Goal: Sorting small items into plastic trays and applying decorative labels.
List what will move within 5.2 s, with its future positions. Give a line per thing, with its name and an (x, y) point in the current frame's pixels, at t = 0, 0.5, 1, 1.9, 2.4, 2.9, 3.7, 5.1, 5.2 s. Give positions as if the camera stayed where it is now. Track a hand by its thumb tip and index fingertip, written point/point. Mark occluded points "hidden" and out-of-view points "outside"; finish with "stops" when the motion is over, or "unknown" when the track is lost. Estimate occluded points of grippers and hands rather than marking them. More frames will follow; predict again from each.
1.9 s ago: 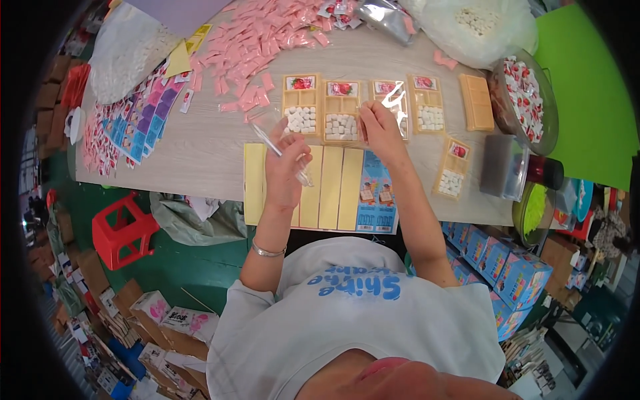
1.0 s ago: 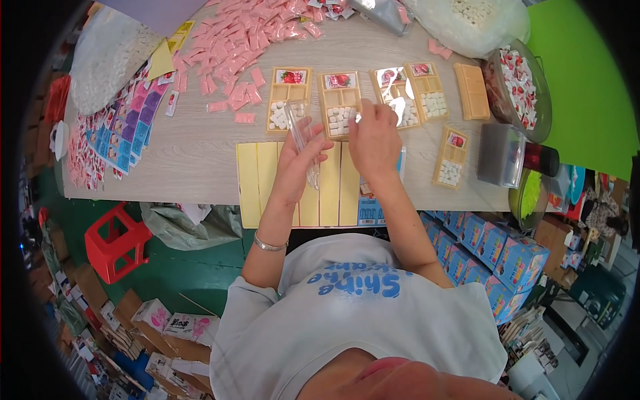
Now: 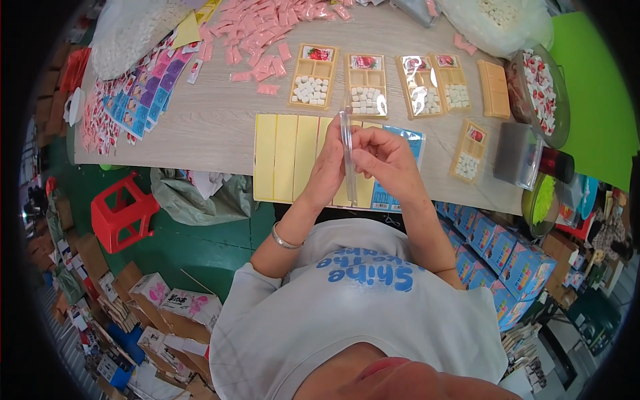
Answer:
clear plastic lid: (349, 156) (349, 159) (349, 158) (330, 157) (317, 75) (324, 74) stops
clear plastic lid: (346, 156) (345, 159) (346, 158) (296, 140) (284, 76) (292, 76) (466, 155) (472, 152) (472, 152)
left hand: (326, 136)/(350, 110) (332, 133)/(355, 112) (334, 133)/(357, 112) (301, 136)/(291, 102) (298, 84)/(267, 58) (318, 87)/(282, 54) (464, 157)/(477, 141) (378, 185)/(369, 144) (377, 186)/(368, 144)
right hand: (353, 155)/(347, 144) (351, 159)/(349, 143) (352, 158)/(350, 140) (341, 138)/(340, 138) (335, 70)/(339, 71) (345, 102)/(353, 74) (482, 201)/(489, 195) (518, 176)/(534, 161) (505, 178)/(523, 162)

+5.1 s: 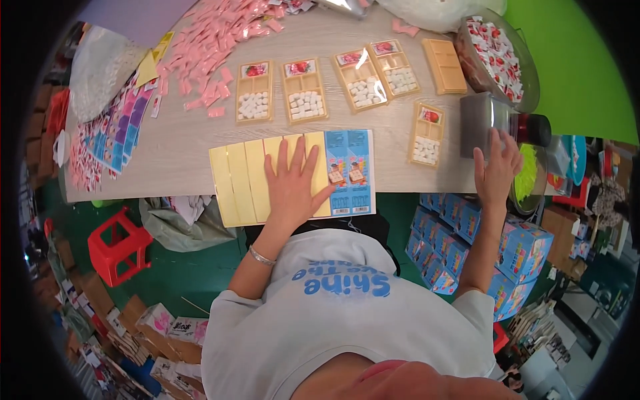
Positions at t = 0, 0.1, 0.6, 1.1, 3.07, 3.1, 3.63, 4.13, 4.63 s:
tan tray of white candies: (254, 91) (254, 91) (254, 91) (254, 91) (254, 91) (254, 91) (254, 91) (262, 89) (289, 146)
clear plastic lid: (254, 91) (254, 91) (254, 91) (254, 91) (254, 91) (254, 91) (254, 91) (261, 89) (289, 146)
yellow label backing sheet: (292, 177) (293, 180) (287, 183) (278, 179) stops
blue label strip: (338, 173) (338, 173) (338, 173) (338, 173) (256, 105) (256, 102) (263, 83) (266, 83) (284, 144)
left hand: (333, 187)/(316, 148) (333, 188)/(316, 148) (330, 193)/(311, 151) (281, 96)/(269, 69) (239, 118)/(250, 114) (240, 110)/(248, 109) (254, 91)/(244, 88) (265, 91)/(255, 92) (280, 149)/(280, 124)
right hand: (485, 150)/(498, 129) (467, 154)/(482, 132) (335, 155)/(336, 132) (287, 105)/(293, 65) (305, 98)/(314, 79) (302, 93)/(310, 74) (289, 77)/(304, 51) (288, 80)/(297, 55) (305, 130)/(295, 109)

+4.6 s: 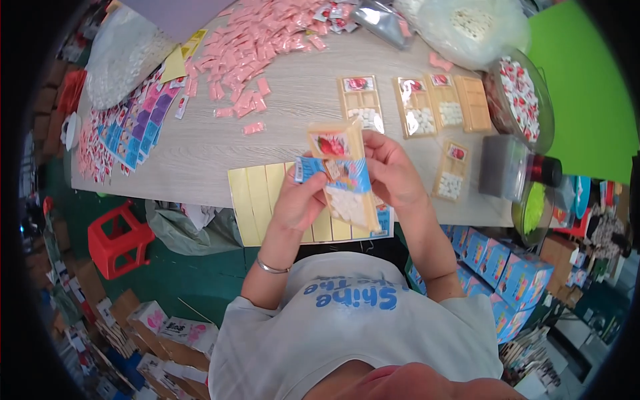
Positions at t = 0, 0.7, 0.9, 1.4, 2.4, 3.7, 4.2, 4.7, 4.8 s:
tan tray of white candies: (343, 177) (382, 206) (368, 240) (321, 238) (201, 151) stops
clear plastic lid: (343, 177) (382, 206) (367, 214) (322, 239) (205, 149) hidden hidden hidden hidden
yellow label backing sheet: (308, 205) (308, 205) (308, 205) (308, 205) (308, 205) (320, 218) (329, 213) stops
blue label strip: (335, 173) (335, 207) (345, 199) (280, 174) (201, 146) stops
blue label strip: (383, 215) (383, 215) (383, 215) (383, 215) (371, 201) (389, 212) stops
left hand: (323, 175)/(323, 148) (345, 220)/(326, 212) (343, 227)/(333, 215) (311, 227)/(308, 213) (359, 163)/(358, 159) (344, 198)/(345, 196) (370, 177)/(368, 177) (373, 172)/(370, 176) (375, 173)/(371, 177)
right hand: (354, 161)/(344, 137) (372, 222)/(371, 204) (366, 236)/(366, 222) (364, 242)/(362, 224) (381, 174)/(373, 163) (391, 205)/(390, 200) (389, 181)/(388, 170) (398, 185)/(391, 177) (399, 183)/(392, 173)

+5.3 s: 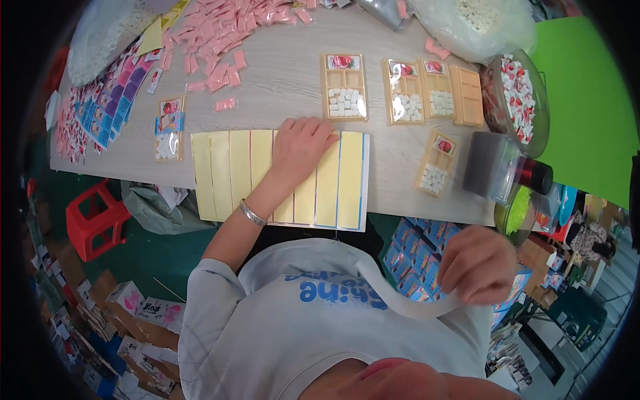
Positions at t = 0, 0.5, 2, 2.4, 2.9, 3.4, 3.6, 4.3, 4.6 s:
tan tray of white candies: (344, 87) (344, 87) (355, 139) (349, 181) (346, 241) (197, 139) (172, 118) (165, 109) (165, 109)
tan tray of white candies: (437, 163) (437, 163) (437, 163) (437, 163) (437, 163) (437, 163) (437, 163) (433, 168) (401, 171)
clear plastic lid: (344, 87) (344, 87) (354, 139) (347, 179) (261, 153) (198, 138) hidden hidden hidden
clear plastic lid: hidden hidden hidden hidden hidden hidden hidden (431, 167) (400, 170)
blue label strip: (405, 303) (355, 87) (349, 134) (337, 182) (337, 229) (194, 133) (174, 113) (165, 101) (165, 101)
left hand: (336, 140)/(329, 132) (334, 87)/(330, 83) (335, 142)/(339, 110) (331, 184)/(325, 137) (327, 233)/(326, 221) (199, 137)/(196, 120) (169, 119)/(148, 109) (328, 171)/(324, 132) (348, 201)/(350, 165)
right hand: (452, 283)/(462, 276) (383, 84)/(398, 77) (375, 126)/(373, 103) (377, 191)/(368, 173) (349, 233)/(353, 225) (414, 199)/(433, 174) (442, 185)/(477, 180) (417, 178)/(452, 170) (396, 193)/(426, 168)

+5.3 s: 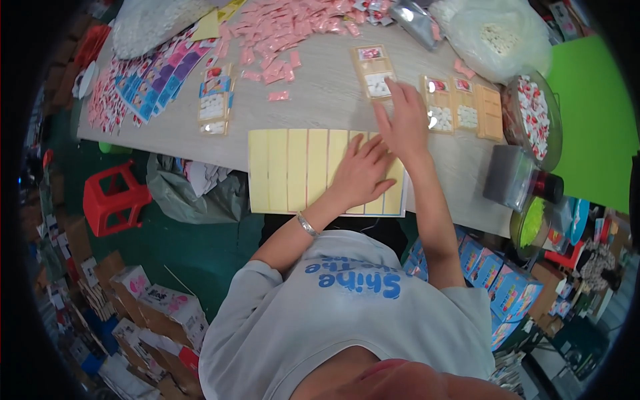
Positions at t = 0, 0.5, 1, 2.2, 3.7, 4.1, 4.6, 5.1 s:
yellow label backing sheet: (327, 172) (312, 180) (221, 228) hidden hidden hidden hidden hidden
multicolored label sheet: (164, 75) (164, 75) (164, 75) (164, 75) (239, 50) (380, 99) (391, 106) (399, 206)
blue label strip: hidden hidden hidden hidden (70, 93) (240, 50) (220, 75) (311, 190)
left hand: (391, 180)/(394, 154) (310, 223)/(309, 215) (225, 216)/(234, 211) (134, 126)/(129, 132) (107, 183)/(103, 146) (225, 91)/(210, 51) (209, 94)/(205, 72) (294, 125)/(295, 119)
right hand: (375, 109)/(389, 83) (374, 158)/(383, 142) (271, 240)/(266, 233) (363, 174)/(362, 161) (407, 99)/(419, 40) (478, 163)/(493, 119) (496, 166)/(505, 135) (510, 191)/(507, 187)

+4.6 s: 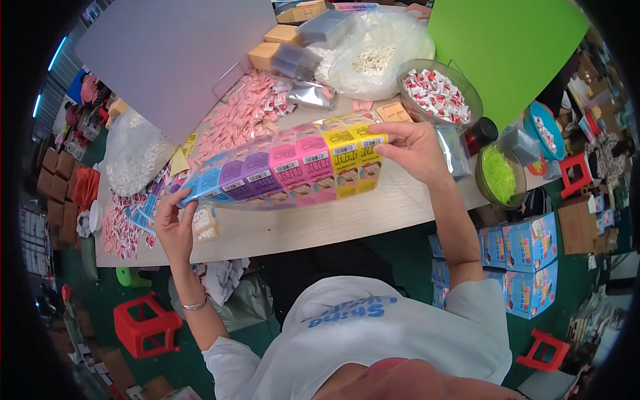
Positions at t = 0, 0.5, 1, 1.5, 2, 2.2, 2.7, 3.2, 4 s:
tan tray of white candies: (299, 150) (299, 150) (299, 150) (299, 150) (299, 150) (299, 150) (303, 154) (299, 166) (304, 169)
clear plastic lid: (299, 150) (299, 150) (299, 150) (299, 150) (299, 150) (299, 150) (303, 154) (299, 166) (304, 169)
multicolored label sheet: (288, 165) (349, 231) (347, 229) (340, 226) (336, 227) stops
blue label strip: (192, 185) (274, 242) (297, 236) (292, 236) (286, 230) (328, 273) (309, 199) (299, 163) (304, 163)
left hand: (192, 203)/(186, 190) (252, 209)/(252, 205) (286, 212)/(289, 212) (280, 210)/(284, 211) (276, 208)/(278, 209) (269, 211)/(267, 208) (317, 156)/(295, 136) (286, 164)/(285, 171) (295, 166)/(285, 171)
right hand: (376, 152)/(367, 129) (424, 162)/(421, 161) (299, 209)/(300, 201) (290, 207)/(287, 202) (308, 231)/(302, 226) (364, 267)/(364, 261) (332, 181)/(331, 157) (315, 155)/(317, 139) (312, 160)/(321, 142)

